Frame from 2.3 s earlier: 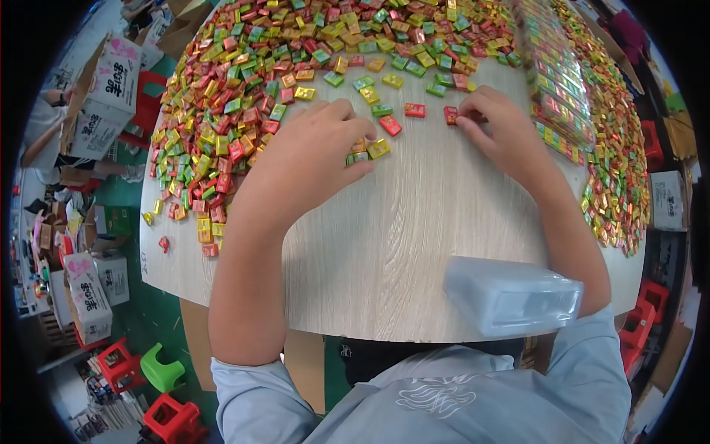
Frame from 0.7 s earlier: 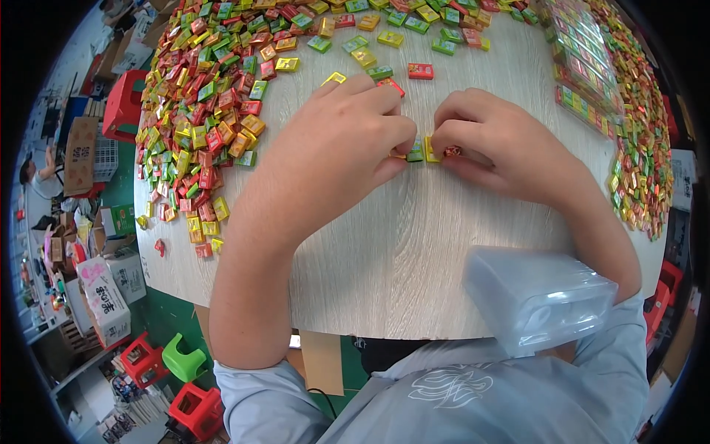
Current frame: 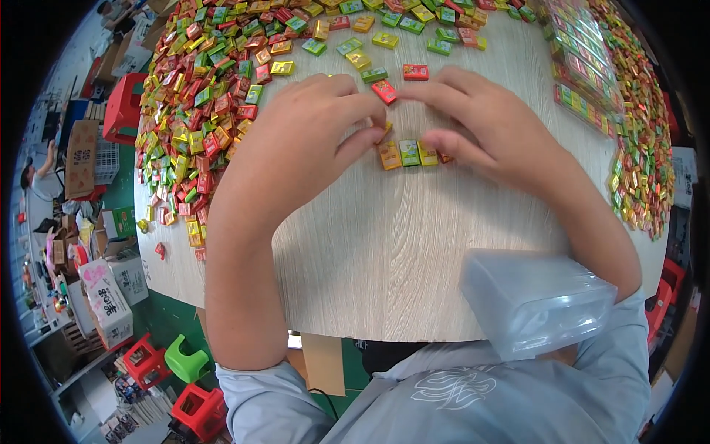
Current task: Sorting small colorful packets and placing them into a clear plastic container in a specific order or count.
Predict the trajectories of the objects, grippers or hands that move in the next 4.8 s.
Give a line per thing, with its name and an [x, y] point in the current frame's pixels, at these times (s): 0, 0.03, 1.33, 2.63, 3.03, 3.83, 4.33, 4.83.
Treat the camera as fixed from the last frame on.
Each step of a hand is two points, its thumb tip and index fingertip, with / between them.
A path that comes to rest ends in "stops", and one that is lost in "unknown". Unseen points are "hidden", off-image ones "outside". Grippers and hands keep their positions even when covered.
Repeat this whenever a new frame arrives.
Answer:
red candy packet: [385, 91] [385, 91] [459, 145] stops
red candy packet: [468, 37] [468, 37] [468, 37] [468, 37] [468, 37] [468, 37] [468, 37] [475, 53]
orange candy packet: [382, 132] [378, 133] [373, 158] stops
yellow candy packet: [328, 84] [328, 84] [328, 84] [327, 94] [331, 111] [320, 128] [323, 136] [333, 150]
red candy packet: [415, 72] [415, 72] [415, 72] [413, 75] [414, 75] [414, 72] [427, 76] [443, 81]
left hand: [371, 136]/[368, 121] [366, 135]/[362, 121] [366, 163]/[367, 133] [321, 107]/[309, 88] [331, 131]/[322, 98] [325, 145]/[312, 121] [325, 152]/[313, 127] [344, 170]/[324, 139]
right hand: [430, 157]/[413, 113] [428, 145]/[411, 104] [480, 139]/[470, 135] [445, 99]/[414, 71] [444, 101]/[415, 71] [448, 100]/[419, 53] [447, 102]/[419, 55] [483, 64]/[480, 49]

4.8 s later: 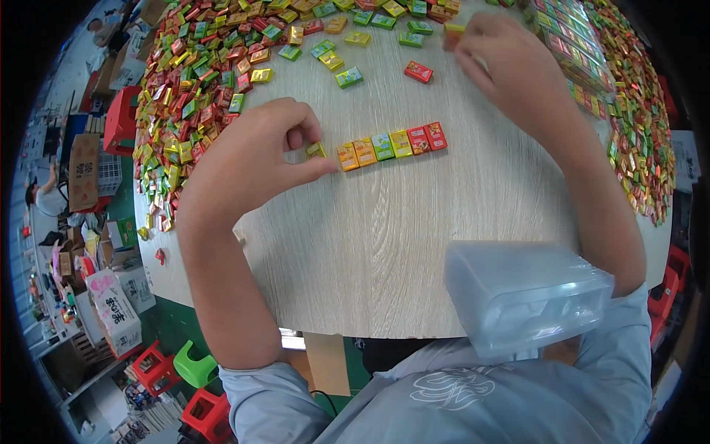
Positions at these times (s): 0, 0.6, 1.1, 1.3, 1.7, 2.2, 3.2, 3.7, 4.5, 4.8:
red candy packet: [418, 140] [418, 140] [418, 140] [418, 140] [421, 141] [422, 137] [569, 307] [574, 307] [583, 318] [583, 318]
red candy packet: [436, 135] [436, 135] [436, 135] [436, 135] [438, 138] [432, 133] [574, 292] [578, 291] stops
red candy packet: [451, 42] [445, 74] [461, 131] [459, 135] [453, 134] [439, 132] [578, 279] [584, 282] [583, 279] [579, 275]
green candy packet: [382, 147] [382, 147] [382, 147] [382, 147] [386, 146] [390, 141] [534, 312] [539, 308] [549, 323] [549, 323]
yellow candy packet: [401, 143] [401, 143] [401, 143] [401, 143] [404, 143] [404, 138] [542, 294] [547, 290] [551, 299] [551, 299]
orange candy packet: [364, 151] [364, 151] [364, 151] [364, 151] [371, 153] [373, 146] [502, 303] [508, 292] [501, 294] hidden
orange candy packet: [347, 155] [347, 155] [347, 155] [347, 155] hidden hidden hidden [500, 308] [505, 328] [505, 328]
left hand: [326, 169]/[305, 141] [306, 170]/[297, 132] [351, 172]/[354, 133] [351, 166]/[341, 141] [367, 167]/[361, 141] [380, 157]/[381, 124] [486, 298]/[512, 267] [460, 292]/[484, 284] [494, 315]/[529, 297] [520, 307]/[551, 288]
right hand: [460, 53]/[457, 38] [458, 71]/[451, 47] [470, 140]/[471, 118] [464, 149]/[453, 109] [456, 151]/[435, 125] [429, 154]/[413, 127] [556, 303]/[570, 266] [571, 294]/[585, 275] [580, 290]/[598, 269] [578, 283]/[596, 264]

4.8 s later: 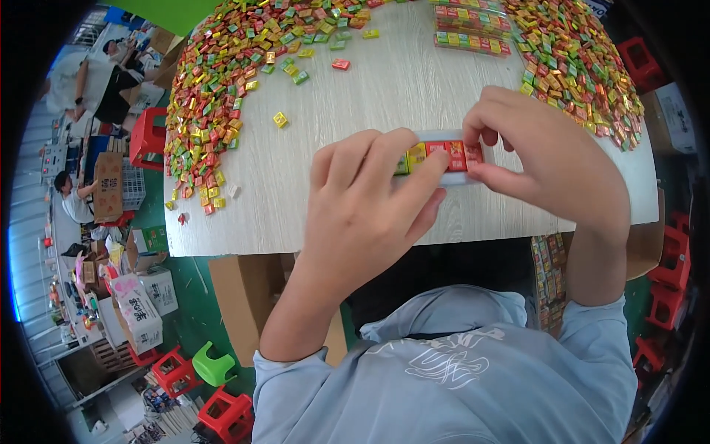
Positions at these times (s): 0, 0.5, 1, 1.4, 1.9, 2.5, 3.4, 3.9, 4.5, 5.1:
red candy packet: [437, 151] [437, 151] [437, 151] [437, 151] [437, 151] [452, 156] [453, 160] stops
red candy packet: [455, 155] [455, 155] [461, 156] [478, 155] stops
red candy packet: [474, 157] [477, 155] [480, 158] [530, 148] [514, 159] [510, 155] [496, 149] [487, 163] [482, 179] [482, 181]
green candy packet: [402, 165] [402, 165] [402, 165] [402, 165] [402, 165] [415, 160] hidden hidden [416, 170] [416, 170]
yellow candy packet: [416, 157] [416, 157] [416, 157] [416, 157] [416, 157] [435, 159] [438, 169] [432, 166] [432, 165] [419, 157]
left hand: [422, 191]/[434, 162] [431, 192]/[448, 163] [430, 192]/[449, 163] [424, 197]/[462, 158] [382, 205]/[376, 163] [391, 204]/[393, 168] [431, 186]/[428, 149] [437, 188]/[422, 149] [429, 186]/[425, 148] [403, 174]/[403, 162]
right hand: [479, 166]/[486, 141] [480, 174]/[483, 144] [483, 174]/[485, 142] [526, 159]/[538, 143] [511, 172]/[523, 150] [508, 171]/[517, 148] [496, 163]/[506, 144] [485, 175]/[494, 154] [484, 189]/[484, 171] [483, 191]/[483, 171]

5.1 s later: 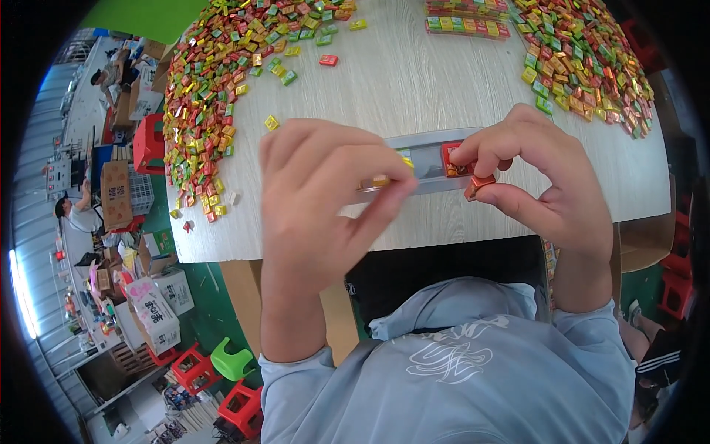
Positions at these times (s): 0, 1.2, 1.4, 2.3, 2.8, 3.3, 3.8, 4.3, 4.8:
red candy packet: [453, 159] [425, 161] [428, 160] [443, 159] [443, 159] [443, 159] [443, 159] [448, 153] hidden
red candy packet: [479, 185] [445, 185] [422, 197] [471, 137] [462, 156] [460, 158] [461, 159] hidden hidden
green candy packet: [404, 157] [403, 165] [400, 159] [422, 163] [422, 163] [422, 163] [422, 163] [424, 158] [468, 26]
yellow candy packet: [406, 164] [369, 167] [370, 169] [374, 174] [374, 174] [374, 174] [374, 174] [376, 169] [438, 25]
orange candy packet: hidden [386, 168] [384, 167] [403, 167] [399, 165] [399, 165] [399, 165] [404, 160] [454, 25]
orange candy packet: [347, 172] [347, 172] [347, 172] [347, 172] [347, 172] [347, 172] [347, 172] [356, 173] [426, 25]
clear plastic tray: [426, 164] [426, 164] [426, 164] [426, 164] [426, 164] [426, 164] [426, 164] [427, 160] [468, 26]
left hand: [392, 181]/[389, 172] [362, 163]/[354, 154] [362, 161]/[354, 153] [388, 185]/[387, 149] [410, 199]/[388, 135] [420, 203]/[419, 159] [402, 190]/[371, 130] [413, 190]/[355, 115] [342, 166]/[288, 110]
right hand: [481, 196]/[480, 174] [448, 194]/[446, 176] [427, 205]/[423, 187] [474, 150]/[479, 133] [470, 157]/[469, 141] [465, 165]/[463, 141] [454, 187]/[452, 154] [476, 169]/[466, 152] [506, 37]/[501, 24]

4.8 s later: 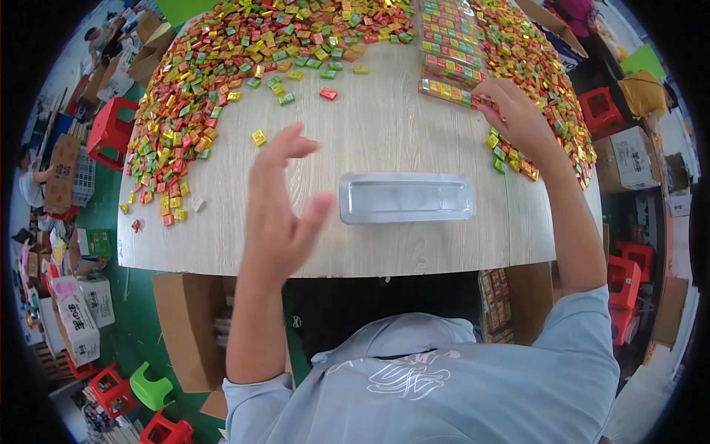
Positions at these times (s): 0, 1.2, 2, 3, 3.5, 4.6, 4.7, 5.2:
yellow candy packet: [259, 138] [256, 124] [265, 124] [262, 127] [262, 127] [266, 129] [271, 130] [305, 121]
red candy packet: [328, 93] [300, 108] [296, 125] [296, 125] [296, 125] [291, 127] [293, 127] [341, 111]
green candy packet: [286, 99] [286, 99] [276, 121] [281, 127] [281, 127] [280, 129] [283, 129] [323, 117]
orange candy packet: hidden hidden hidden [309, 123] [309, 123] [303, 123] [304, 124] [359, 112]
yellow candy packet: hidden [293, 75] [293, 75] [326, 93] [328, 127] [319, 123] [321, 124] [379, 118]
yellow candy packet: hidden [279, 89] [279, 89] [274, 99] [245, 113] [262, 135] [267, 138] [298, 158]
green candy packet: hidden hidden hidden hidden [338, 80] [324, 119] [332, 118] [395, 115]
left hand: [338, 191]/[301, 127] [269, 130]/[264, 101] [282, 139]/[280, 105] [277, 104]/[271, 92] [250, 116]/[245, 114] [279, 141]/[276, 120] [287, 140]/[282, 120] [330, 133]/[324, 100]
right hand: [482, 109]/[481, 97] [299, 123]/[300, 102] [294, 98]/[283, 83] [334, 93]/[322, 83] [350, 89]/[343, 77] [314, 132]/[305, 114] [314, 131]/[305, 112] [371, 132]/[359, 101]

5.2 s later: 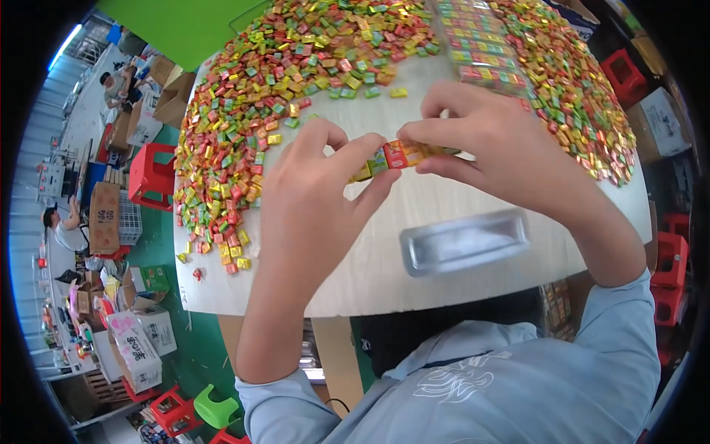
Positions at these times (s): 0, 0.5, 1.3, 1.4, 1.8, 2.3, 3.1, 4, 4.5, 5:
yellow candy packet: [362, 172] [446, 241] [436, 239] [436, 239] [436, 239] [487, 152] [480, 96] hidden hidden hidden
red candy packet: [395, 154] [473, 234] [471, 233] [471, 233] [471, 233] [518, 153] [500, 99] hidden hidden hidden
green candy packet: [378, 163] [456, 235] [454, 236] [454, 236] [454, 236] [504, 153] [490, 98] hidden hidden hidden
orange candy packet: [413, 152] [486, 231] [487, 229] [487, 229] [487, 229] [531, 152] [508, 103] hidden hidden hidden
yellow candy packet: [432, 150] [492, 226] [489, 217] [490, 217] [512, 183] [534, 147] hidden hidden hidden hidden
yellow candy packet: [356, 198] [416, 237] [418, 244] [418, 244] [418, 244] [470, 152] [469, 94] hidden hidden hidden
green candy packet: [449, 150] [513, 232] [510, 220] [511, 219] hidden hidden hidden hidden hidden hidden
clear plastic tray: [466, 242] [466, 242] [466, 242] [466, 242] [472, 239] [514, 153] [495, 99] [487, 97] stops
green candy packet: hidden hidden hidden hidden hidden hidden hidden [368, 159] [362, 168] [362, 172]
red candy packet: hidden hidden hidden hidden hidden hidden hidden [389, 144] [396, 134] [405, 129]
orange candy packet: hidden hidden hidden hidden hidden hidden hidden [395, 140] [407, 133] [417, 126]
yellow candy packet: [398, 93] [398, 93] [398, 93] [398, 93] [398, 93] [398, 93] [405, 96] [407, 131] [417, 131] [426, 129]
left hand: [387, 177]/[375, 143] [444, 253]/[445, 218] [428, 254]/[427, 233] [429, 254]/[428, 232] [431, 260]/[429, 227] [369, 213]/[334, 142] [407, 158]/[393, 107] [374, 166]/[368, 144] [370, 174]/[364, 155] [366, 177]/[364, 148]
right hand: [428, 170]/[411, 141] [501, 247]/[494, 217] [495, 246]/[504, 224] [496, 246]/[506, 225] [501, 237]/[507, 223] [540, 164]/[544, 152] [516, 116]/[516, 103] [420, 133]/[405, 123] [414, 142]/[404, 131] [420, 135]/[424, 120]

